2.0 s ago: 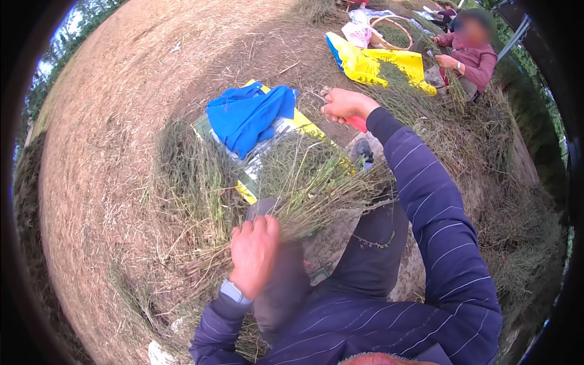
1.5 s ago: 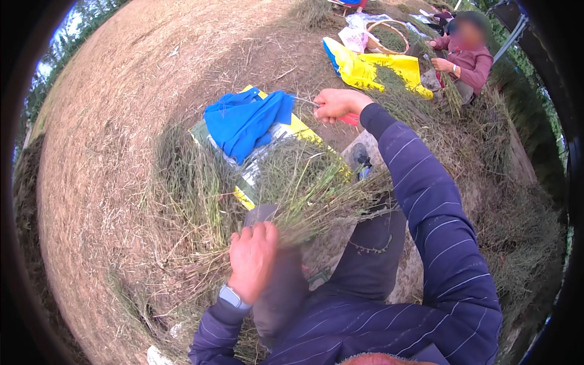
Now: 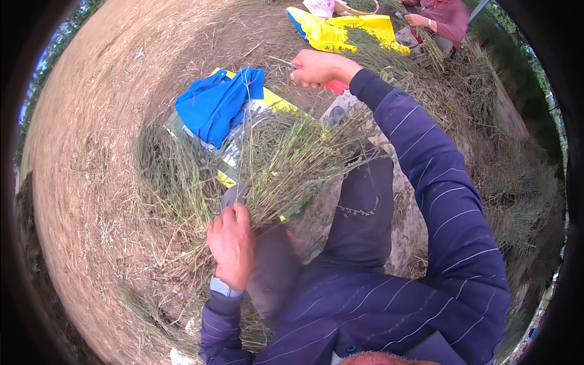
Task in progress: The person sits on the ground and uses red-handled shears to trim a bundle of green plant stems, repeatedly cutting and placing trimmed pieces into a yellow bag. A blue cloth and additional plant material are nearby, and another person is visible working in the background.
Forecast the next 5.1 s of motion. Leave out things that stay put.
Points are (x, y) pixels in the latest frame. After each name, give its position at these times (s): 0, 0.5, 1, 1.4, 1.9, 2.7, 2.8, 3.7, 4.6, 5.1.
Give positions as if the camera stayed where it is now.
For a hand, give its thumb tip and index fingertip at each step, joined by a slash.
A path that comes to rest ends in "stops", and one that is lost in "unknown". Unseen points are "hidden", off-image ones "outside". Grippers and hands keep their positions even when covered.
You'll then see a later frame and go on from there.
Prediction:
red-handled shears: (305, 71) (365, 61) (382, 136) (374, 198) (329, 188) (324, 181) (321, 175) (272, 131) (284, 138) (285, 133)
bundle of green plant stems: (278, 187) (262, 165) (242, 162) (216, 156) (205, 163) (199, 163) (198, 162) (198, 157) stops
left hand: (241, 222)/(237, 207) (232, 241)/(214, 214) (221, 241)/(198, 208) (210, 243)/(185, 217) (202, 245)/(178, 224) (199, 245)/(173, 225) (198, 244)/(172, 224) (196, 244)/(170, 221) (199, 244)/(173, 220) (202, 243)/(176, 219)
right hand: (291, 77)/(302, 80) (343, 60)/(335, 62) (366, 140)/(355, 141) (363, 204)/(357, 207) (315, 185)/(322, 192) (312, 178)/(319, 186) (309, 172)/(318, 180) (259, 133)/(274, 139) (272, 139)/(285, 142) (275, 135)/(287, 137)

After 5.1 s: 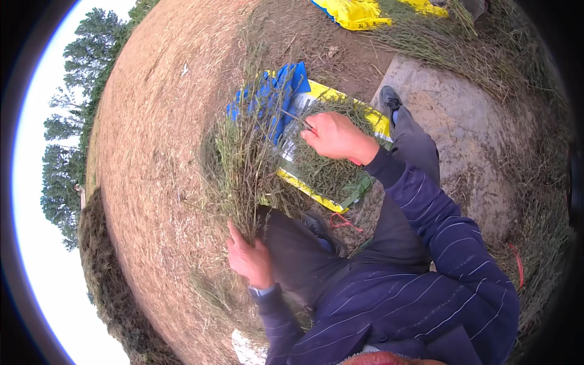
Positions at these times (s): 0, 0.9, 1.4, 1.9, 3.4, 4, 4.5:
red-handled shears: (315, 131) (320, 129) (317, 123) (325, 125) (328, 110) (319, 97) (318, 113)
right hand: (305, 135)/(319, 135) (312, 130)/(322, 128) (310, 128)/(318, 123) (318, 127)/(325, 121) (315, 114)/(328, 115) (306, 99)/(318, 105) (301, 113)/(309, 124)

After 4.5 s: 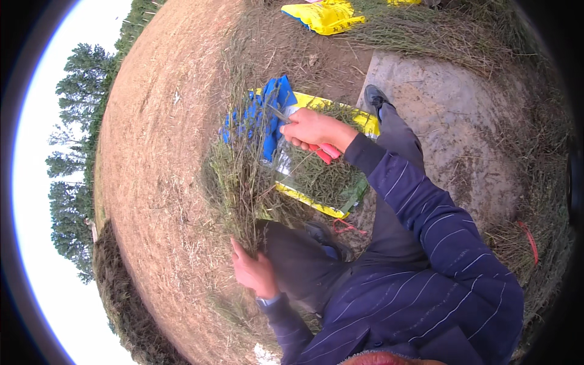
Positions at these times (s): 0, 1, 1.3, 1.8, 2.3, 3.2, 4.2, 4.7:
red-handled shears: (297, 128) (301, 121) (303, 131) (298, 124) (294, 134) (288, 155) (284, 143) (287, 143)
bundle of green plant stems: (241, 177) (236, 177) (234, 176) (234, 175) (233, 175) (231, 176) (229, 174) (222, 167)
left hand: (256, 251)/(228, 237) (254, 250)/(227, 239) (252, 248)/(227, 240) (252, 250)/(227, 240) (251, 250)/(226, 241) (250, 247)/(225, 241) (246, 245)/(223, 239) (243, 245)/(223, 239)
right hand: (281, 131)/(290, 140) (284, 123)/(289, 129) (292, 133)/(301, 140) (287, 123)/(288, 120) (281, 134)/(287, 143) (276, 159)/(284, 167) (272, 143)/(281, 152) (271, 143)/(285, 150)

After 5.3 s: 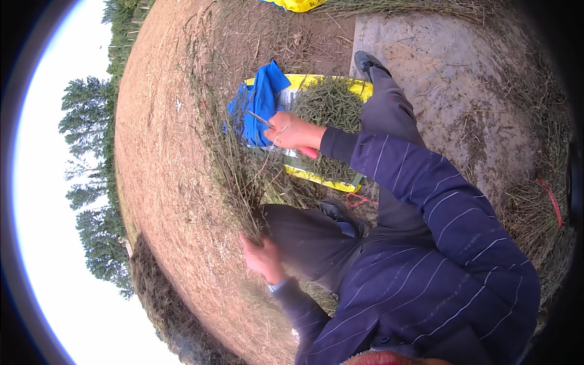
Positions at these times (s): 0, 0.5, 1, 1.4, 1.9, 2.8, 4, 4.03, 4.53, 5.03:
red-handled shears: (276, 130) (274, 130) (281, 140) (272, 156) (271, 156) (275, 109) (264, 93) (262, 93) (267, 91) (264, 108)
right hand: (267, 136)/(279, 138) (265, 135)/(277, 137) (269, 145)/(282, 149) (258, 158)/(266, 165) (252, 159)/(259, 166) (262, 113)/(274, 120) (251, 101)/(264, 97) (250, 102)/(264, 98) (257, 98)/(269, 100) (256, 118)/(269, 118)

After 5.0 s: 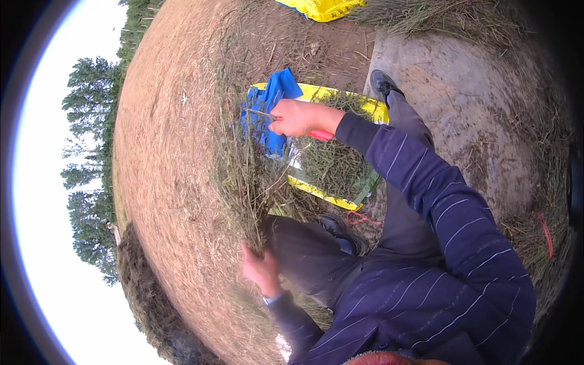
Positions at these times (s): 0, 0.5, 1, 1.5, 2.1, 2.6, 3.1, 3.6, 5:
red-handled shears: (280, 120) (292, 126) (292, 112) (263, 133) (252, 222) (277, 247) (292, 243) (294, 240) (297, 177)
bundle of green plant stems: (241, 177) (245, 179) (251, 180) (251, 182) (247, 176) (246, 189) stops
left hand: (263, 247)/(241, 240) (264, 246)/(242, 237) (268, 248)/(243, 236) (273, 248)/(245, 235) (274, 244)/(245, 234) (276, 238)/(242, 235) (271, 237)/(242, 236) (259, 230)/(240, 241) (259, 231)/(239, 241)
right hand: (270, 129)/(284, 130) (280, 139)/(293, 139) (281, 125)/(288, 128) (244, 143)/(252, 144) (246, 230)/(251, 223) (277, 248)/(279, 244) (289, 247)/(289, 242) (292, 244)/(288, 239) (285, 176)/(291, 188)

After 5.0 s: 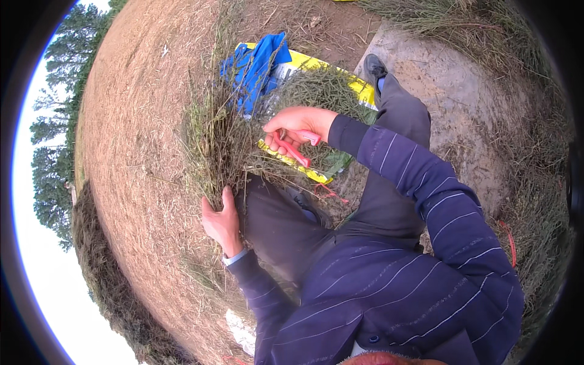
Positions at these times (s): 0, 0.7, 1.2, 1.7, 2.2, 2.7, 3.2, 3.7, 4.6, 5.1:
red-handled shears: (278, 132) (291, 130) (288, 132) (276, 130) (304, 124) (304, 157) (342, 165) (314, 173) (311, 168) (312, 167)
right hand: (266, 129)/(270, 143) (278, 126)/(282, 137) (277, 127)/(280, 138) (269, 124)/(272, 136) (292, 118)/(297, 133) (295, 154)/(305, 165) (331, 166)/(338, 180) (306, 174)/(319, 177) (298, 168)/(311, 170) (300, 168)/(313, 169)

